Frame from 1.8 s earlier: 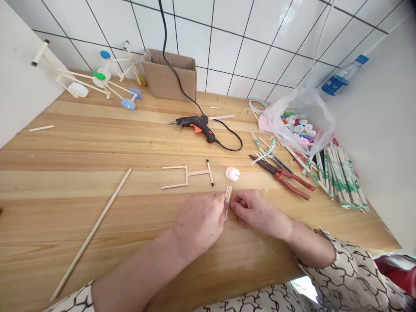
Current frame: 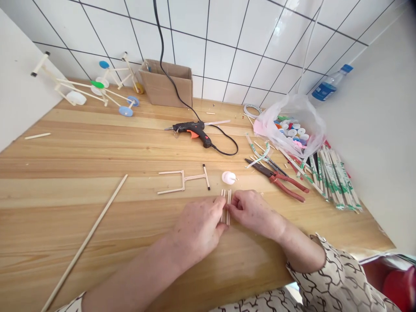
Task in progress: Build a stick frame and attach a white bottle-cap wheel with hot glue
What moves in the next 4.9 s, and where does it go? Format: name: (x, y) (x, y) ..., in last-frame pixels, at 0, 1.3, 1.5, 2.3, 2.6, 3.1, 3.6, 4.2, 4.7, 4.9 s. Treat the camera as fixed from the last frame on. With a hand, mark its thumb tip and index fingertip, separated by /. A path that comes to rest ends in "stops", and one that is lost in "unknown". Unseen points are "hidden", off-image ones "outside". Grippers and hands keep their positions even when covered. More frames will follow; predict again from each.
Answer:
left hand: (222, 224)/(223, 213) (221, 224)/(220, 220) (221, 224)/(219, 220) (220, 223)/(220, 219) (220, 223)/(220, 219) (219, 223)/(219, 221) stops
right hand: (230, 204)/(235, 213) (237, 203)/(230, 189) (236, 204)/(230, 191) (237, 205)/(227, 184) (236, 205)/(224, 188) (236, 206)/(224, 194) (240, 205)/(224, 194) stops

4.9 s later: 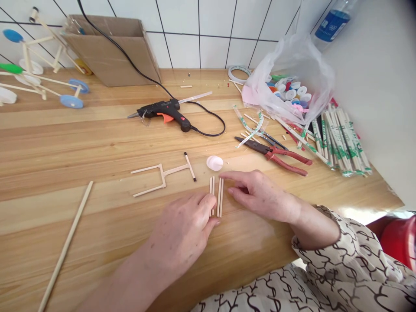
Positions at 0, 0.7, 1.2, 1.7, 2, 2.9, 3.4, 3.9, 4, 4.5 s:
pair of short wooden sticks: (220, 198) (220, 198) (220, 198) (220, 198) (217, 197) (217, 198) (218, 199) (226, 215) (226, 215) (236, 186)
left hand: (209, 217)/(211, 217) (210, 216)/(212, 217) (211, 215)/(212, 217) (206, 205)/(207, 208) (206, 205)/(210, 207) (204, 203)/(211, 205) (206, 201)/(212, 205) (206, 201)/(211, 206) (206, 200)/(210, 208) (206, 196)/(212, 199)
right hand: (234, 190)/(216, 183) (235, 188)/(218, 179) (234, 190)/(217, 182) (232, 191)/(226, 190) (226, 194)/(222, 192) (225, 195)/(219, 191) (223, 206)/(221, 212) (236, 210)/(231, 218) (238, 209)/(231, 217) (234, 187)/(231, 189)

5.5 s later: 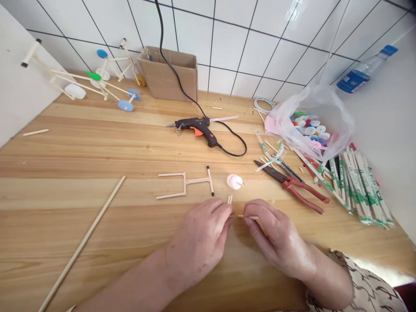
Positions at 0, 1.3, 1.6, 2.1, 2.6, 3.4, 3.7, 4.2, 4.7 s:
pair of short wooden sticks: (248, 218) (258, 217) (261, 215) (261, 220) (264, 215) (251, 214) (258, 210) (253, 219) (257, 220)
left hand: (229, 215)/(235, 220) (242, 229)/(236, 249) (245, 236)/(250, 246) (247, 238)/(254, 247) (235, 223)/(244, 217) (227, 215)/(238, 216) (234, 223)/(242, 229) (240, 237)/(243, 243) (244, 241)/(247, 243)
right hand: (250, 221)/(244, 225) (260, 214)/(253, 225) (264, 202)/(258, 213) (264, 208)/(259, 219) (258, 216)/(253, 223) (248, 217)/(245, 225) (255, 204)/(254, 212) (254, 209)/(252, 217) (254, 214)/(251, 222)

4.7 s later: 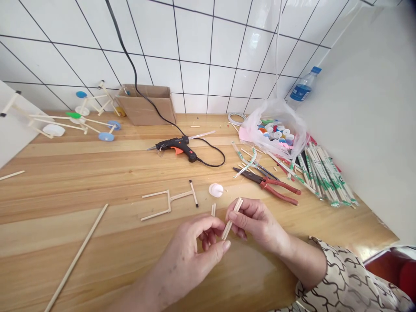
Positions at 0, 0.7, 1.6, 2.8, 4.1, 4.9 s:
pair of short wooden sticks: (232, 219) (233, 220) (232, 224) (230, 221) (227, 232) (224, 238)
left hand: (225, 242)/(228, 243) (227, 232)/(230, 251) (227, 237)/(224, 254) (208, 225)/(212, 231) (229, 231)/(234, 219) (231, 236)/(231, 220)
right hand: (229, 214)/(230, 223) (231, 211)/(233, 221) (228, 226)/(228, 237) (229, 207)/(229, 218) (226, 223)/(229, 234) (224, 227)/(225, 236)

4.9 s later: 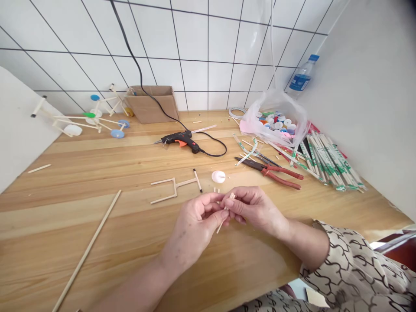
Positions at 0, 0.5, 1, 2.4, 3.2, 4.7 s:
pair of short wooden sticks: (226, 213) (222, 213) (222, 216) (225, 209) (229, 206) (197, 190)
red-handled pliers: (266, 170) (266, 170) (266, 170) (266, 170) (266, 170) (268, 160)
left hand: (232, 211)/(233, 200) (229, 210)/(230, 200) (228, 211)/(227, 201) (231, 205)/(233, 204) (232, 206)/(234, 218) (206, 185)/(207, 195)
right hand: (224, 200)/(226, 212) (223, 199)/(225, 204) (222, 199)/(227, 204) (226, 202)/(228, 209) (228, 205)/(229, 214) (268, 163)/(266, 170)

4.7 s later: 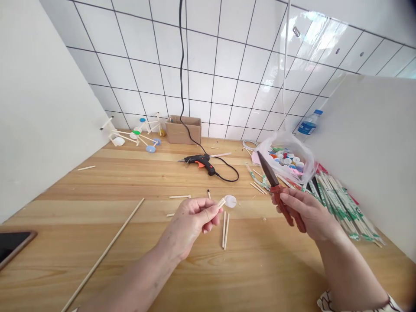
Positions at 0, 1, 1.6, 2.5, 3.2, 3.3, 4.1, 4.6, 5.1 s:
pair of short wooden sticks: (216, 209) (212, 207) (212, 209) (217, 216) (219, 220) (219, 220) (223, 212) (218, 213) (236, 228)
red-handled pliers: (278, 192) (238, 213) (238, 215) (239, 225) (244, 230) (244, 230) (260, 198) (262, 201) (261, 202)
left hand: (225, 206)/(223, 215) (219, 203)/(218, 214) (217, 205)/(215, 216) (223, 214)/(219, 224) (224, 216)/(217, 233) (224, 216)/(218, 234) (230, 212)/(229, 217) (226, 207)/(227, 210) (240, 225)/(241, 234)
right hand: (278, 196)/(276, 201) (261, 245)/(241, 217) (260, 245)/(242, 217) (248, 254)/(235, 230) (256, 261)/(249, 248) (258, 262)/(250, 248) (256, 210)/(259, 205) (261, 205)/(267, 206) (228, 238)/(230, 246)

